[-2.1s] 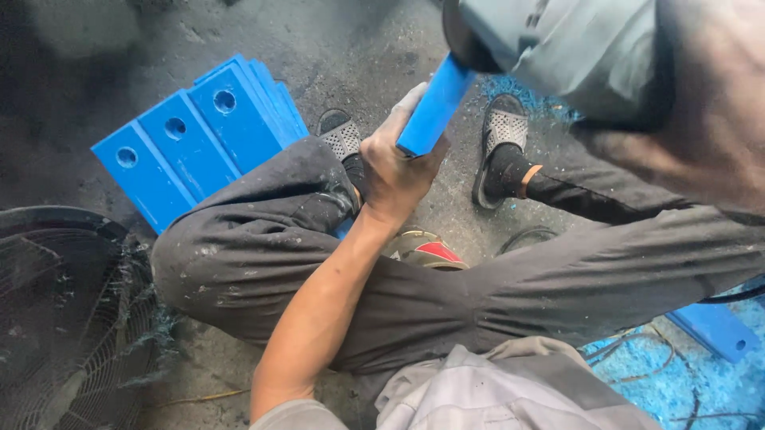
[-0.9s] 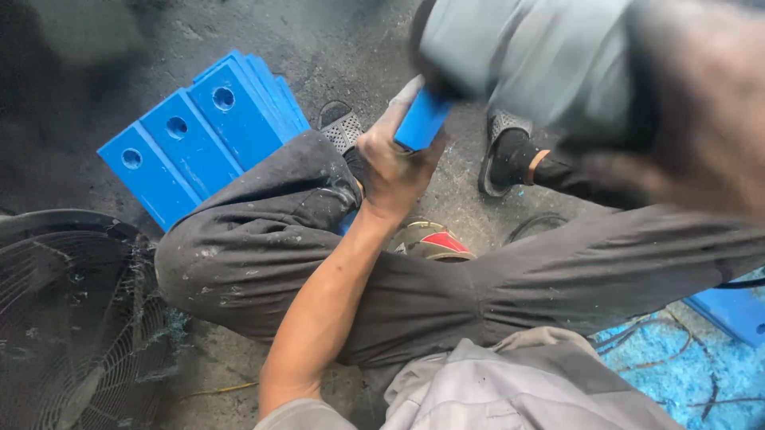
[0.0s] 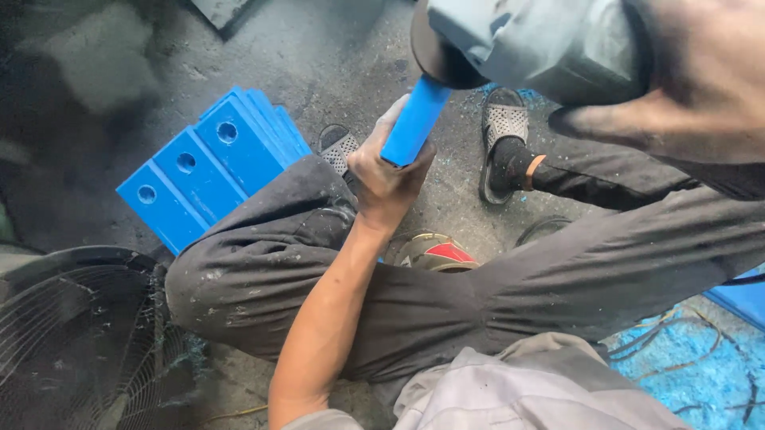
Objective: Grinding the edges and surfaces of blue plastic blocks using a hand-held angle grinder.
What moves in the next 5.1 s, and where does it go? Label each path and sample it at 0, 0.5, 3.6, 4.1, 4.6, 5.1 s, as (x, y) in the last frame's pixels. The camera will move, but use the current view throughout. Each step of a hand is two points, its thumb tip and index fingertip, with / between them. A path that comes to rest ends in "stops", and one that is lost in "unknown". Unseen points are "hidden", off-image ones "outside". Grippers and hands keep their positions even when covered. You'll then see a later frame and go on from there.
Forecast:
gray angle grinder: (568, 48) (589, 42) hidden (644, 91) (523, 109) (333, 145)
blue plastic block with holes: (416, 119) (413, 108) (323, 107) (350, 94) (342, 101) (294, 151)
left hand: (423, 140)/(404, 95) (419, 136)/(398, 97) (362, 65)/(362, 49) (331, 100)/(330, 88) (283, 168)/(256, 161) (284, 172)/(263, 177)

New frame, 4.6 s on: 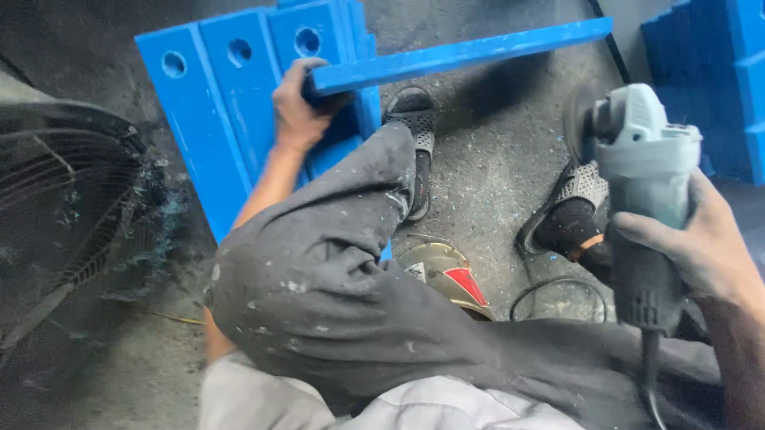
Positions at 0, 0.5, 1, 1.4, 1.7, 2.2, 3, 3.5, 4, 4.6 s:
gray angle grinder: (646, 201) (437, 113) (431, 105) (379, 115) (433, 104) (431, 84) (535, 79) (445, 81) (598, 77) (636, 72)
blue plastic block with holes: (460, 56) (367, 73) (369, 76) (423, 62) (379, 76) (368, 73) (425, 51) (371, 65) (412, 57) (428, 54)
left hand: (349, 90)/(323, 62) (343, 90)/(313, 78) (343, 97)/(312, 84) (343, 98)/(313, 85) (342, 98)/(311, 87) (333, 87)/(306, 83) (331, 81)/(302, 76) (326, 81)/(298, 73) (329, 80)/(304, 73) (319, 74)/(300, 73)
right hand: (622, 222)/(646, 169) (420, 155)/(458, 99) (413, 143)/(448, 89) (370, 152)/(397, 91) (408, 136)/(449, 88) (407, 125)/(446, 70) (504, 102)/(559, 67) (431, 122)/(478, 72) (565, 91)/(623, 62) (599, 82)/(663, 60)

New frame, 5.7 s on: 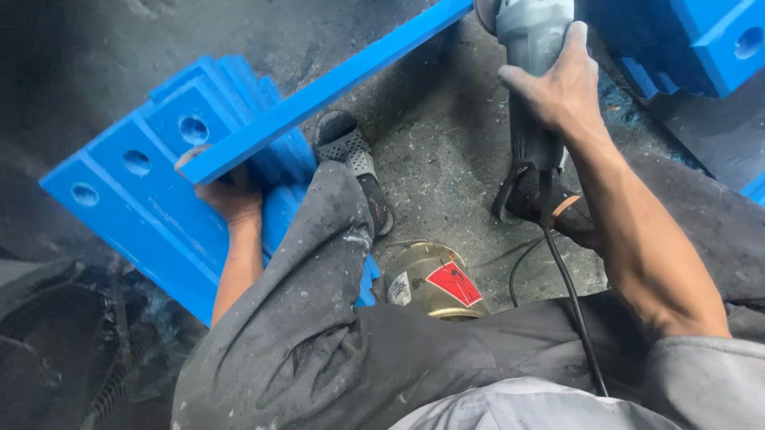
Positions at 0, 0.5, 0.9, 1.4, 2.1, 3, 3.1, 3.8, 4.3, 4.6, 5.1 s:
gray angle grinder: (534, 57) (340, 162) (386, 141) (569, 52) (369, 119) outside (633, 1) (709, 209) outside outside outside
blue plastic block with holes: (332, 84) (364, 79) (392, 69) (355, 92) (274, 137) (349, 105) (349, 103) (504, 146) (623, 198) (618, 214) (512, 192)
left hand: (234, 149)/(213, 153) (242, 153)/(220, 152) (255, 148)/(233, 150) (259, 151)/(224, 155) (282, 141)/(238, 131) (249, 150)/(231, 151) (249, 150)/(228, 152) (422, 160)/(457, 129) (583, 206)/(603, 204) (578, 231)/(584, 241) (502, 214)/(480, 192)
right hand: (504, 75)/(559, 42) (343, 199)/(360, 141) (385, 183)/(406, 125) (546, 76)/(597, 43) (329, 152)/(341, 98) outside outside (717, 218)/(692, 180) outside/(744, 209) outside/(757, 214) (724, 366)/outside

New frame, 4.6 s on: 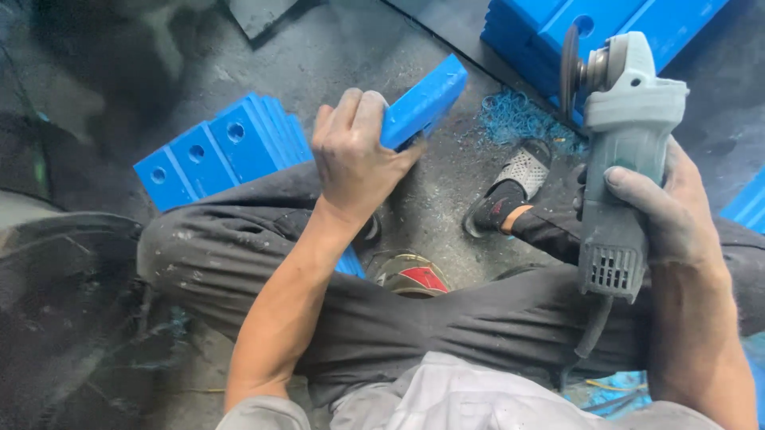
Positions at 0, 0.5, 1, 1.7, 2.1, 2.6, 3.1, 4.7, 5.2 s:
gray angle grinder: (624, 161) (580, 176) (421, 156) (450, 154) (597, 96) (437, 158) (591, 107) hidden hidden
blue plastic block with holes: (421, 105) (366, 113) (342, 152) (357, 150) (380, 121) (362, 144) (381, 113) (399, 131) (385, 106)
left hand: (415, 135)/(385, 117) (369, 137)/(341, 113) (377, 142)/(351, 116) (385, 149)/(363, 120) (384, 144)/(360, 117) (390, 143)/(364, 115) (378, 138)/(359, 112) (368, 137)/(373, 49) (303, 101)/(290, 64)
right hand: (613, 177)/(615, 128) (543, 227)/(598, 135) (442, 232)/(450, 119) (458, 235)/(482, 114) (600, 179)/(581, 150) (419, 238)/(426, 115) (559, 181)/(567, 126) unknown

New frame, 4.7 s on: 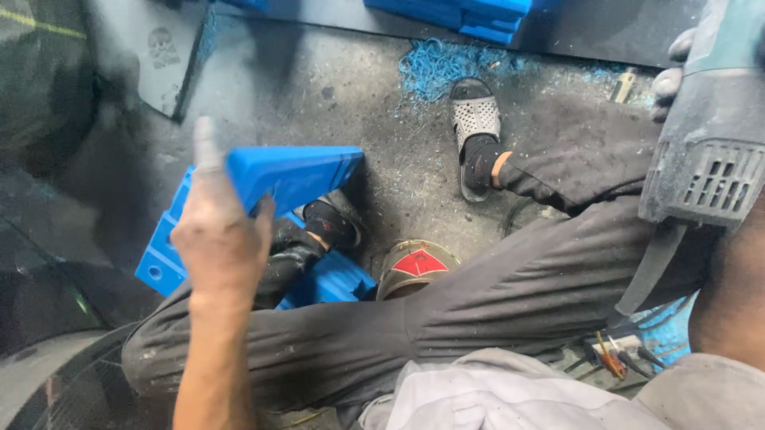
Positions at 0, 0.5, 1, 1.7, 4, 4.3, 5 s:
gray angle grinder: hidden hidden outside (764, 39) hidden (578, 119) (476, 165)
blue plastic block with holes: (285, 176) (281, 143) outside outside hidden hidden hidden
blue plastic block with holes: (231, 225) (231, 225) (231, 225) (231, 225) (281, 260) (286, 245) (261, 198)
left hand: (264, 194)/(196, 125) (195, 190)/(163, 165) (359, 52)/(347, 48) outside (300, 278)/(274, 289) (298, 266)/(276, 274) (261, 220)/(241, 207)

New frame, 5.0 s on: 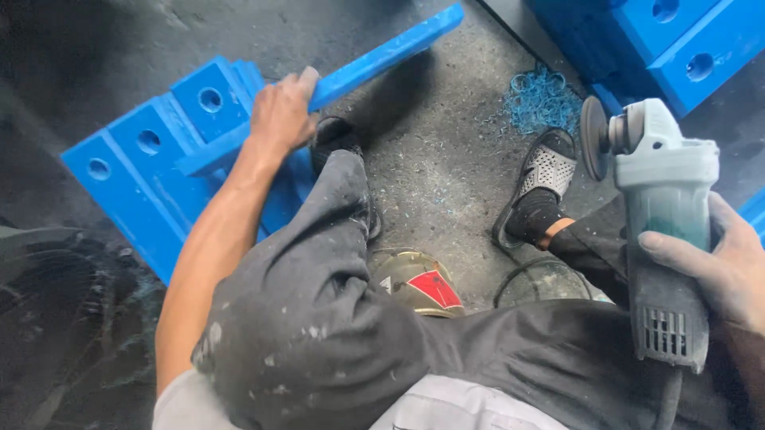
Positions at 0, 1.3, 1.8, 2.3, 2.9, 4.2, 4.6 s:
gray angle grinder: (666, 221) (335, 153) (413, 116) (333, 145) (350, 143) (449, 104) (302, 164)
blue plastic block with holes: (325, 90) (350, 92) (325, 113) (353, 91) (300, 128) (329, 111) (340, 104)
left hand: (316, 114)/(309, 84) (272, 154)/(242, 152) stops
right hand: (646, 241)/(663, 195) (337, 186)/(343, 132) (403, 151)/(418, 102) (336, 183)/(337, 124) (343, 178)/(355, 122) (430, 127)/(461, 85) (314, 200)/(307, 138)

